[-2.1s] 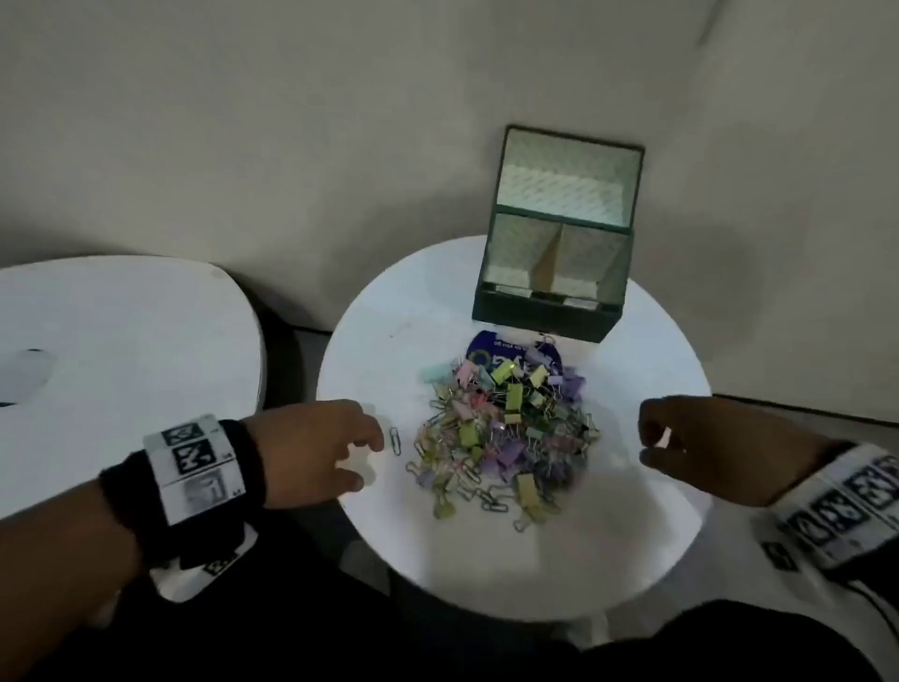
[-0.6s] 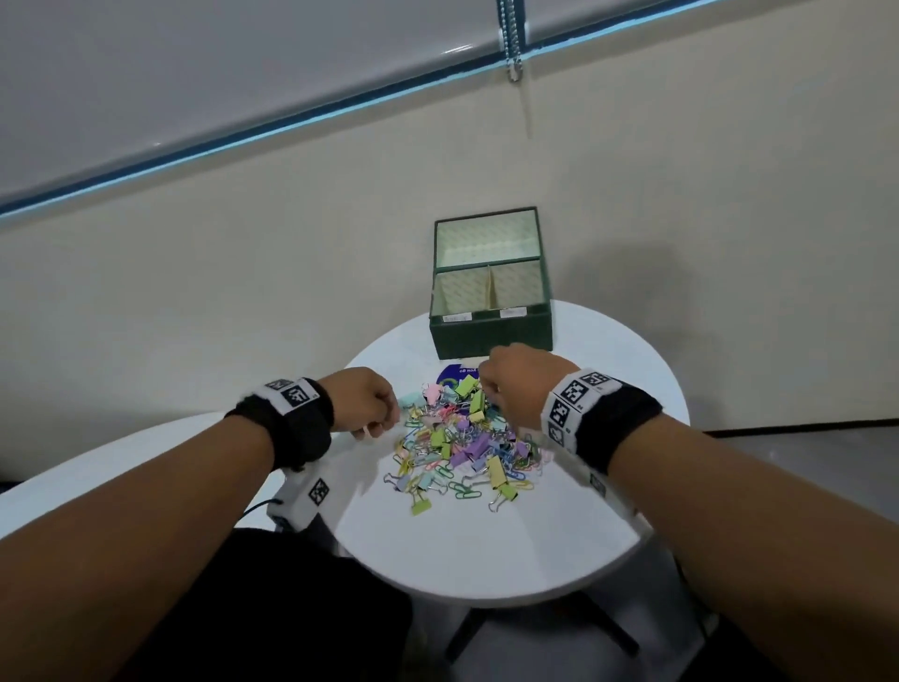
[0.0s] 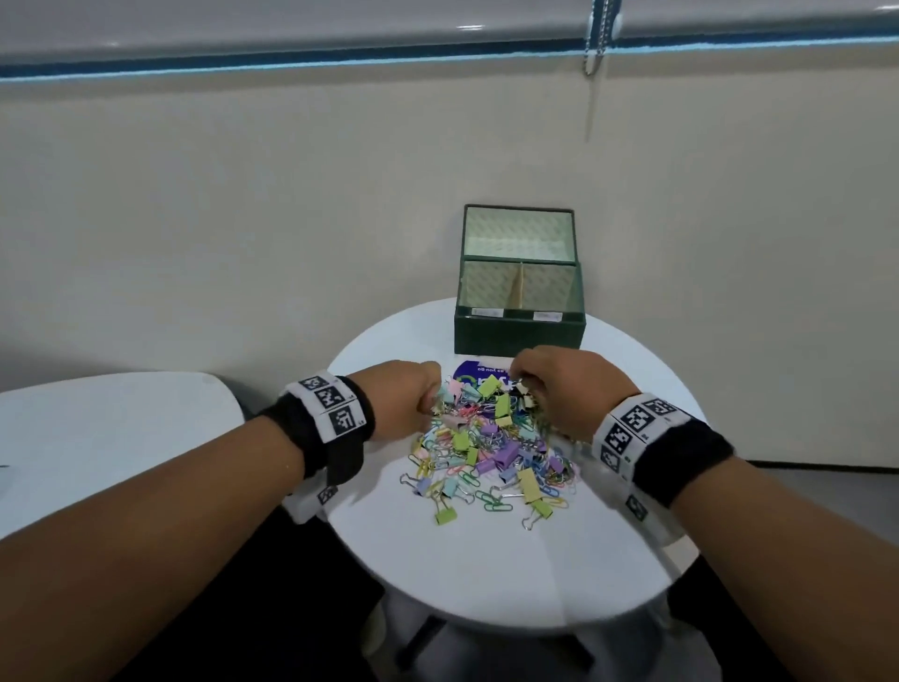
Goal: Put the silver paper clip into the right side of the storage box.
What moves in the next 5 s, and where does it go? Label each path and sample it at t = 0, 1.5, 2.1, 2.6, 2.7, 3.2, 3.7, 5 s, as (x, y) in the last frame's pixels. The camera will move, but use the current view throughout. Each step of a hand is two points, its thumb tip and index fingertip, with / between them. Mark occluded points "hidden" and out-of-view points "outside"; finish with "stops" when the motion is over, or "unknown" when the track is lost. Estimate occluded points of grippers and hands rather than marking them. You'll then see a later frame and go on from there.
left hand: (430, 417)/(424, 403) (539, 273)/(549, 267) (482, 382)/(491, 373) (464, 383)/(482, 378) (484, 407)/(490, 398) (492, 418)/(484, 411) (483, 417)/(480, 421) (477, 409)/(493, 408)
right hand: (536, 384)/(512, 379) (562, 375)/(545, 383) (586, 402)/(585, 399) (573, 402)/(567, 396) (577, 387)/(563, 381) (558, 397)/(555, 404) (540, 410)/(534, 412) (517, 422)/(501, 416)

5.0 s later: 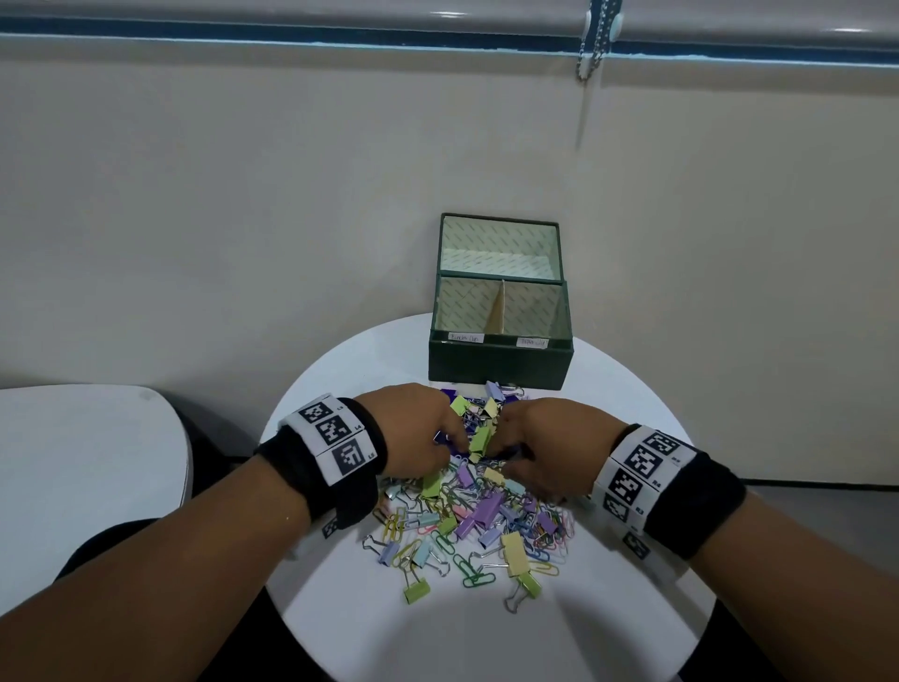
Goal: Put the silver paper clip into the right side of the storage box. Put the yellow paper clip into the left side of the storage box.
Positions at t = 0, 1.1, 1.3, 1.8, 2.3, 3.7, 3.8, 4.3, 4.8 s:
left hand: (455, 452)/(472, 448) (462, 394)/(451, 409) (450, 367)/(443, 376) (527, 286)/(512, 299) (539, 307)/(548, 299) (399, 377)/(413, 373) (388, 379)/(406, 381) (390, 412)/(396, 401) (412, 427)/(432, 427)
right hand: (499, 466)/(481, 458) (556, 311)/(550, 308) (570, 422)/(562, 420) (575, 434)/(565, 434) (571, 394)/(568, 397) (476, 396)/(474, 400) (478, 401)/(470, 395) (450, 419)/(437, 413) (454, 406)/(438, 404)

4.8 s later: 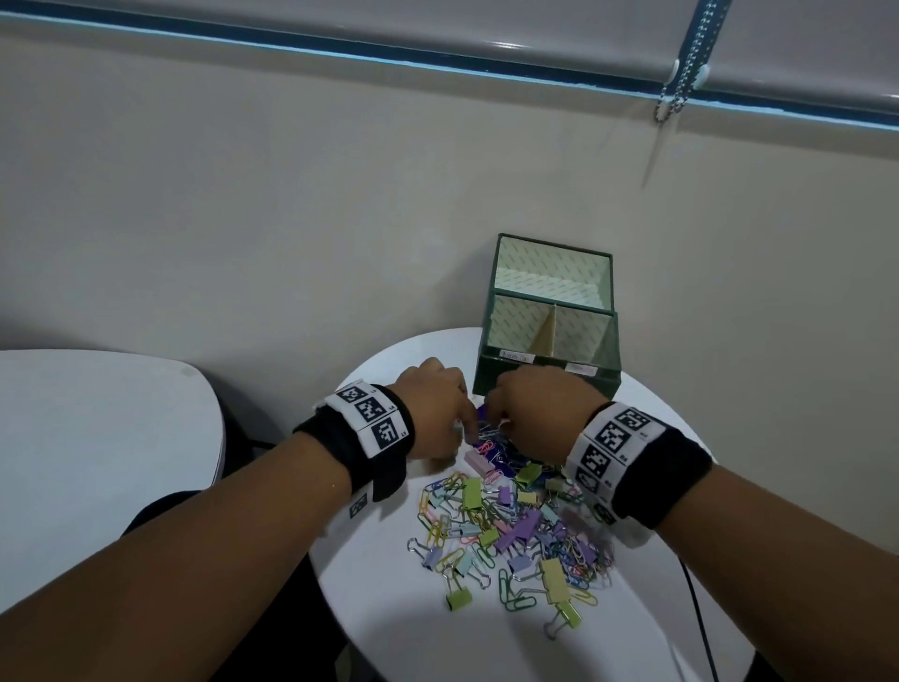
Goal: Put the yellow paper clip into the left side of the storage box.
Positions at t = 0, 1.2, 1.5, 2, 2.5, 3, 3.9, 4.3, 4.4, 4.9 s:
left hand: (462, 438)/(480, 440) (491, 437)/(476, 435) (495, 415)/(485, 423) (559, 323)/(566, 326) (552, 431)/(527, 423) (542, 442)/(540, 446) (450, 411)/(454, 402) (435, 444)/(424, 433) (439, 453)/(427, 445) (455, 459)/(446, 463)
right hand: (504, 423)/(488, 418) (583, 337)/(577, 341) (573, 431)/(553, 422) (550, 446)/(546, 422) (587, 426)/(588, 419) (558, 456)/(551, 442) (562, 454)/(549, 458) (557, 454)/(545, 445) (559, 450)/(548, 450) (558, 423)/(553, 427)

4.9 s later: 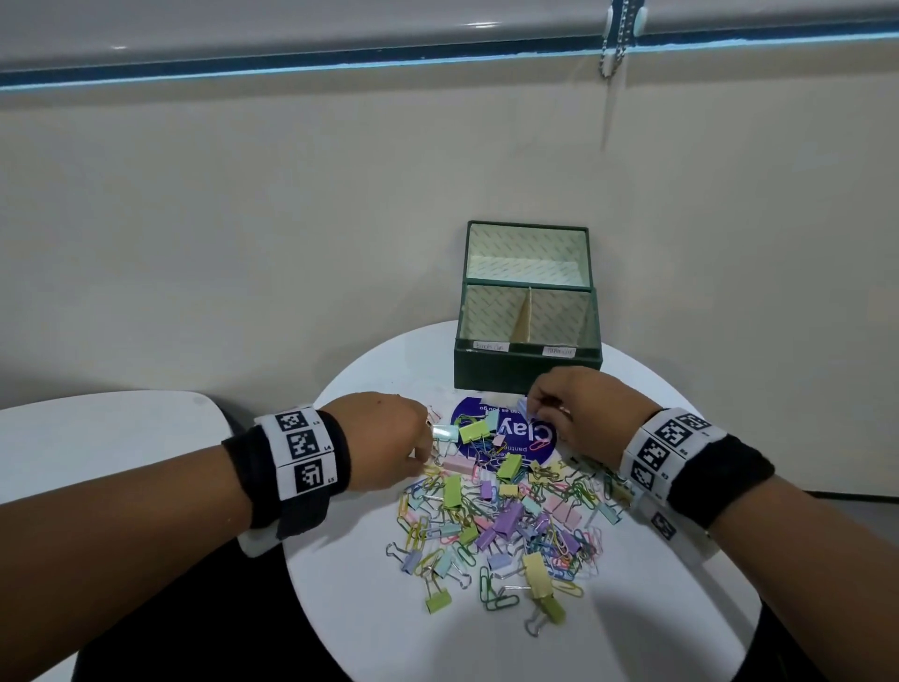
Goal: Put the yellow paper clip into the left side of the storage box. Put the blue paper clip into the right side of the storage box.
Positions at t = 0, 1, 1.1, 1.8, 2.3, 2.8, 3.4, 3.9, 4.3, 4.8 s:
left hand: (431, 461)/(425, 464) (558, 314)/(564, 309) (556, 315)/(570, 303) (509, 434)/(512, 426) (464, 422)/(471, 408) (422, 377)/(431, 382) (511, 444)/(492, 429) (505, 438)/(512, 423) (498, 443)/(501, 440) (502, 433)/(519, 426)
right hand: (536, 410)/(532, 415) (596, 407)/(575, 401) (594, 421)/(573, 417) (571, 445)/(564, 437) (607, 416)/(591, 422) (574, 427)/(556, 427) (570, 411)/(564, 412) (594, 405)/(592, 422) (557, 456)/(571, 434) (571, 424)/(570, 432)

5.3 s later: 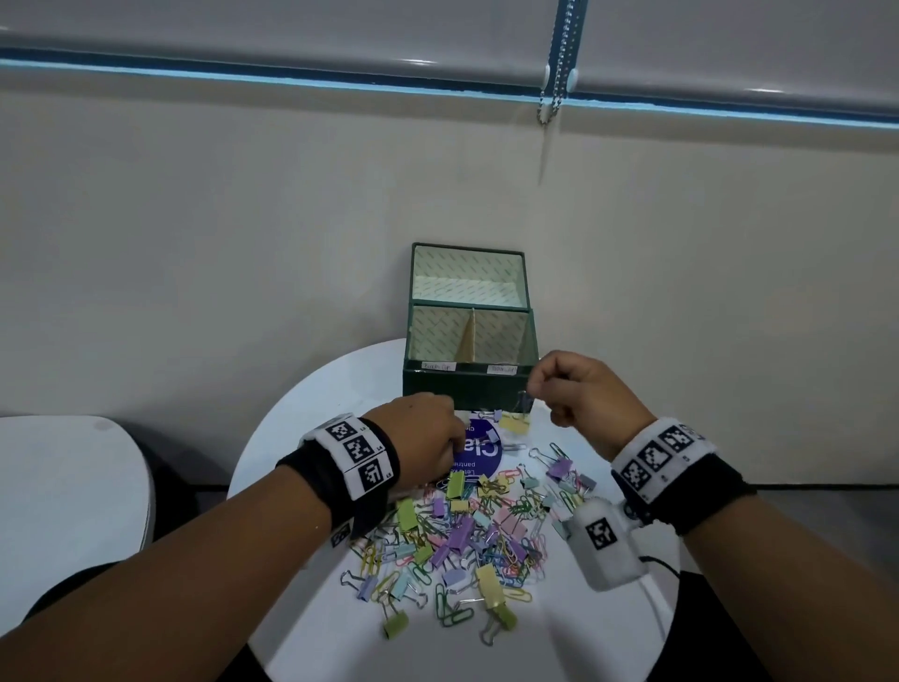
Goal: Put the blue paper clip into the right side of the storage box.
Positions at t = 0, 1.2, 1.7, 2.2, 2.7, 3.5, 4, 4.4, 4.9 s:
silver paper clip: (523, 399) (489, 415) (500, 424) (486, 386) hidden hidden hidden hidden hidden
blue paper clip: hidden (500, 399) (515, 414) hidden hidden hidden hidden hidden hidden
purple binder clip: (559, 468) (559, 468) (559, 468) (559, 468) (559, 468) (567, 429) (553, 434) stops
left hand: (455, 444)/(463, 447) (470, 430)/(475, 437) (477, 428)/(488, 445) (466, 391)/(472, 412) (484, 326)/(495, 329) (518, 455)/(501, 462) (506, 468)/(503, 472) (505, 423)/(523, 436) (494, 433)/(515, 441)
right hand: (534, 391)/(536, 391) (501, 396)/(503, 399) (514, 412)/(532, 421) (525, 427)/(520, 443) (508, 313)/(500, 326) (549, 441)/(566, 429) (593, 482)/(571, 463) (581, 476)/(583, 470) (535, 487)/(532, 492)

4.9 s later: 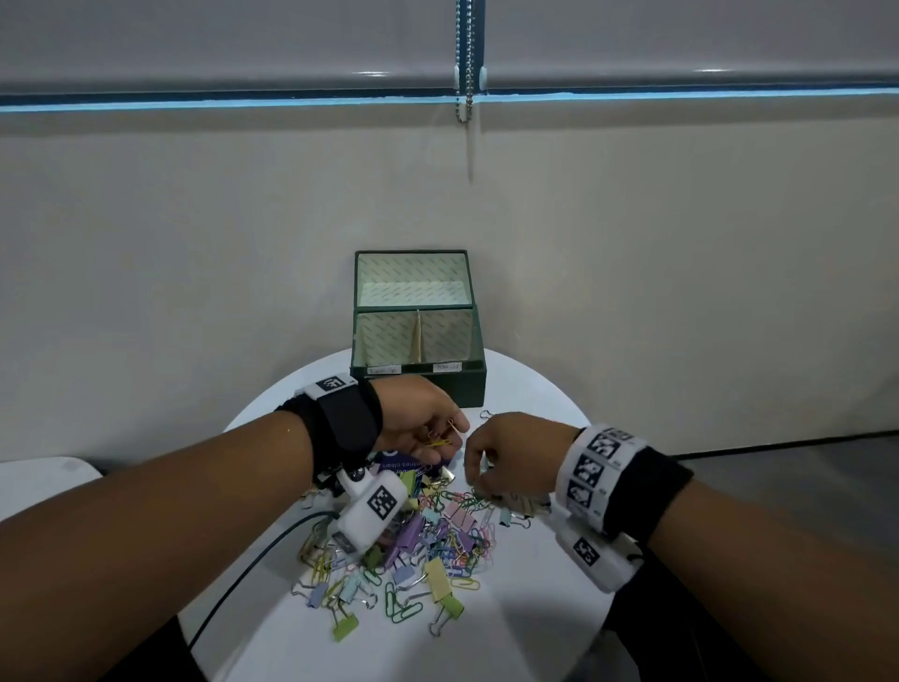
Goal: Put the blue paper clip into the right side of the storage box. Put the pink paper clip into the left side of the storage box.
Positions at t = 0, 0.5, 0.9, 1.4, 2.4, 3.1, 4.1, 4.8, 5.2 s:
left hand: (436, 430)/(459, 435) (429, 322)/(445, 317) (319, 380)/(329, 384) (332, 443)/(343, 425) (347, 482)/(339, 455) (348, 503)/(336, 490) (322, 480)/(296, 473) (317, 520)/(307, 494) (313, 477)/(308, 492)
right hand: (480, 478)/(476, 484) (480, 482)/(479, 485) (450, 334)/(446, 332) (401, 462)/(365, 459) (378, 476)/(378, 467) (360, 477)/(351, 468) (364, 444)/(376, 452) (386, 412)/(382, 414) (399, 339)/(410, 346)

